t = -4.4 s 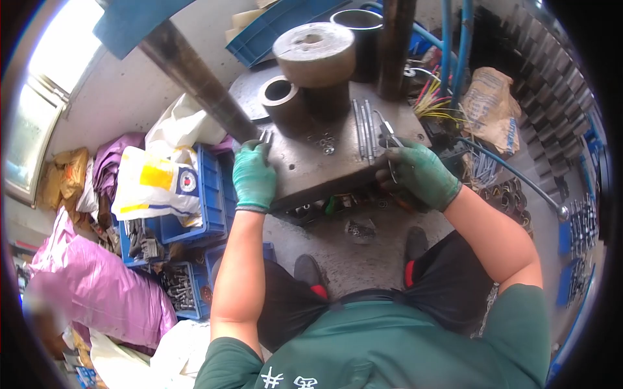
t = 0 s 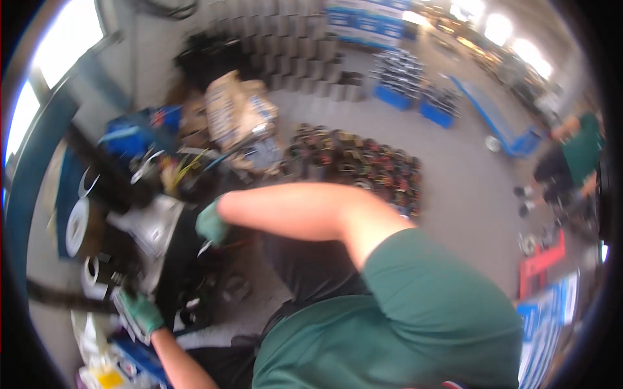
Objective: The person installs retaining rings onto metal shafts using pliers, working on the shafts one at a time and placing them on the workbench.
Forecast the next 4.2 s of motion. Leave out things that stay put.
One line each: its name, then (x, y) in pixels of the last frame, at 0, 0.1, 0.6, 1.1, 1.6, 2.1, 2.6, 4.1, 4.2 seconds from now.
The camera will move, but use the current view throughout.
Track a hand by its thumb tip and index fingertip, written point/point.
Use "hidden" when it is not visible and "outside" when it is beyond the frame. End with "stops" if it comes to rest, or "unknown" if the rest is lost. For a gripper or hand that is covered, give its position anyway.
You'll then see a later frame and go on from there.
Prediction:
metal retaining ring pliers: (205, 247) (205, 251) (187, 286) (216, 293) (197, 288) hidden hidden (188, 261) (189, 260)
slim steel shaft: hidden hidden (134, 287) (146, 271) (137, 273) (133, 275) stops
left hand: (135, 292)/(122, 286) (133, 292)/(121, 284) (136, 288)/(132, 283) (150, 278)/(140, 269) (140, 279)/(130, 275) (134, 278)/(126, 271) (136, 282)/(125, 277) (135, 279)/(128, 277) (138, 280)/(132, 277)
right hand: (219, 248)/(217, 243) (219, 251)/(216, 246) (201, 280)/(194, 275) (223, 285)/(220, 282) (211, 279)/(208, 275) (206, 285)/(198, 275) (198, 278)/(195, 273) (197, 255)/(191, 253) (199, 256)/(193, 252)

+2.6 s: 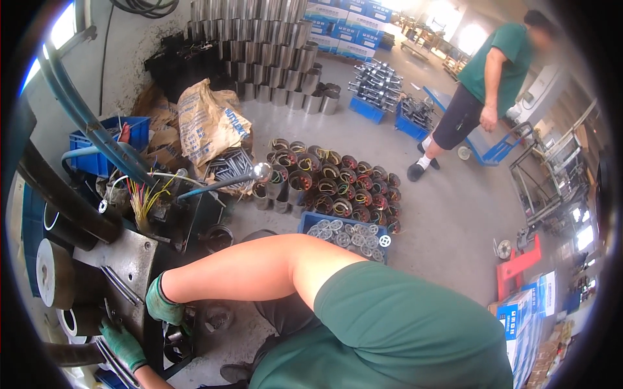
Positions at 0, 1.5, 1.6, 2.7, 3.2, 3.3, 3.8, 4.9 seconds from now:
metal retaining ring pliers: hidden (166, 308) (167, 307) (165, 309) (125, 290) (124, 294) (133, 314) (138, 291)
slim steel shaft: (110, 318) (109, 327) (112, 326) (111, 327) (107, 327) (109, 331) (124, 336) (125, 326)
left hand: (113, 327)/(101, 321) (112, 327)/(105, 325) (116, 328)/(109, 325) (116, 327)/(108, 322) (113, 324)/(114, 321) (112, 326)/(113, 322) (121, 328)/(121, 326) (126, 331)/(117, 317)
right hand: (179, 322)/(174, 316) (175, 303)/(168, 298) (177, 304)/(169, 297) (178, 305)/(168, 299) (133, 308)/(137, 304) (137, 316)/(128, 300) (150, 301)/(121, 308) (149, 295)/(129, 286)

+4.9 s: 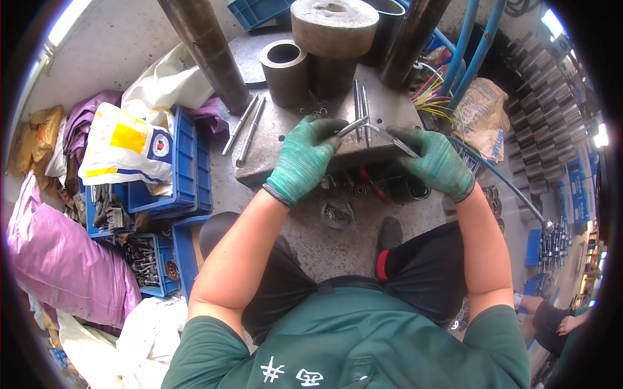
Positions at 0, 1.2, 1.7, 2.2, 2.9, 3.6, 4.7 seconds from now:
metal retaining ring pliers: (397, 143) (382, 164) (371, 163) (397, 126) (494, 106) (473, 98) (364, 148)
slim steel shaft: (339, 134) (362, 144) (355, 136) (334, 112) (298, 123) (325, 149) (309, 140)
left hand: (336, 139)/(339, 121) (339, 150)/(357, 137) (328, 145)/(350, 129) (327, 129)/(337, 110) (300, 134)/(299, 122) (324, 158)/(320, 143) (329, 132)/(328, 137)
right hand: (404, 159)/(391, 130) (396, 184)/(374, 159) (385, 182)/(367, 152) (394, 150)/(381, 133) (475, 125)/(482, 100) (462, 115)/(460, 98) (384, 162)/(370, 135)

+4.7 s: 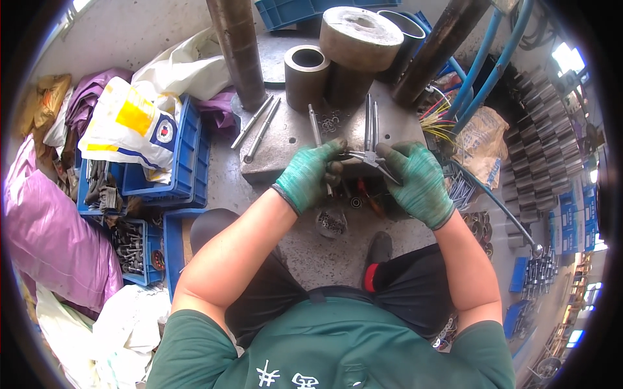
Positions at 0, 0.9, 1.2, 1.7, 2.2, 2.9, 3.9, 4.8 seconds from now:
metal retaining ring pliers: (372, 159) (403, 160) (405, 170) (390, 183) (383, 186) (407, 164) (429, 147) (463, 203)
slim steel shaft: (319, 146) (349, 149) (360, 160) (362, 171) (348, 168) (280, 121) hidden hidden
left hand: (339, 140)/(338, 145) (340, 156)/(348, 138) (347, 165)/(355, 152) (352, 167)/(365, 166) (345, 159)/(356, 160) (273, 136)/(276, 131) (340, 141)/(347, 126) (382, 153)/(375, 151)
right hand: (390, 175)/(380, 148) (406, 177)/(400, 149) (412, 190)/(399, 162) (404, 202)/(385, 178) (395, 208)/(377, 184) (405, 184)/(399, 157) (416, 167)/(418, 146) (456, 221)/(456, 214)

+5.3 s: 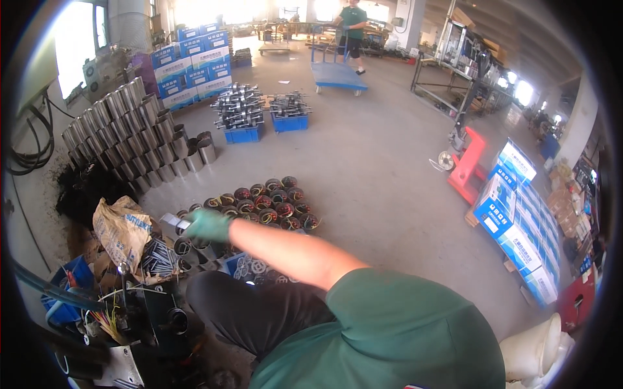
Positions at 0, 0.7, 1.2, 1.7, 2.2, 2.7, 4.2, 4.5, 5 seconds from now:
metal retaining ring pliers: (178, 223) (490, 104) (290, 207) (163, 293) (121, 364) (130, 367) outside outside outside
left hand: outside outside/(142, 387) outside outside outside outside outside stops
right hand: (185, 236)/(182, 230) (478, 98)/(484, 104) (289, 222)/(293, 222) (173, 294)/(172, 286) (136, 372)/(126, 369) (127, 367)/(132, 370) outside outside (152, 388)/outside

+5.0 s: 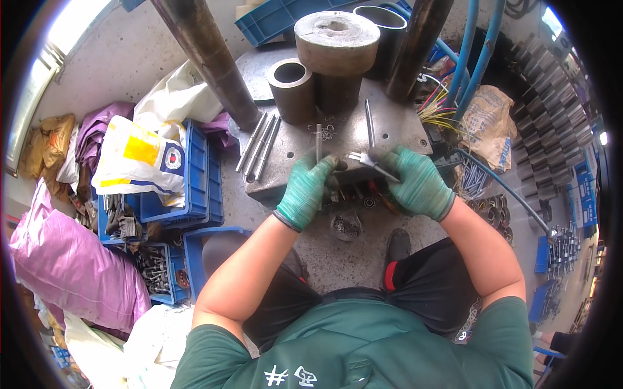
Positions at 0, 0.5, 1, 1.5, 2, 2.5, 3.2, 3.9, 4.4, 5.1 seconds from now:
metal retaining ring pliers: (368, 160) (387, 168) (396, 175) (379, 188) (367, 182) (345, 180) (337, 179) (375, 144) (363, 148) (356, 161)
slim steel shaft: (319, 160) (339, 166) (355, 171) (360, 168) (345, 155) (293, 122) (283, 132) (327, 153) (300, 146) (305, 152)
left hand: (331, 158)/(334, 159) (339, 170)/(341, 152) (346, 189)/(359, 158) (337, 176)/(354, 163) (324, 162)/(348, 156) (292, 137)/(300, 120) (283, 149)/(303, 121) (345, 166)/(344, 154) (316, 146)/(319, 148) (322, 153)/(318, 153)
right hand: (390, 177)/(374, 157) (399, 182)/(384, 155) (408, 196)/(386, 167) (397, 210)/(371, 185) (382, 203)/(364, 172) (358, 179)/(354, 164) (353, 179)/(352, 169) (355, 163)/(349, 146) (374, 182)/(369, 134) (382, 175)/(360, 148)

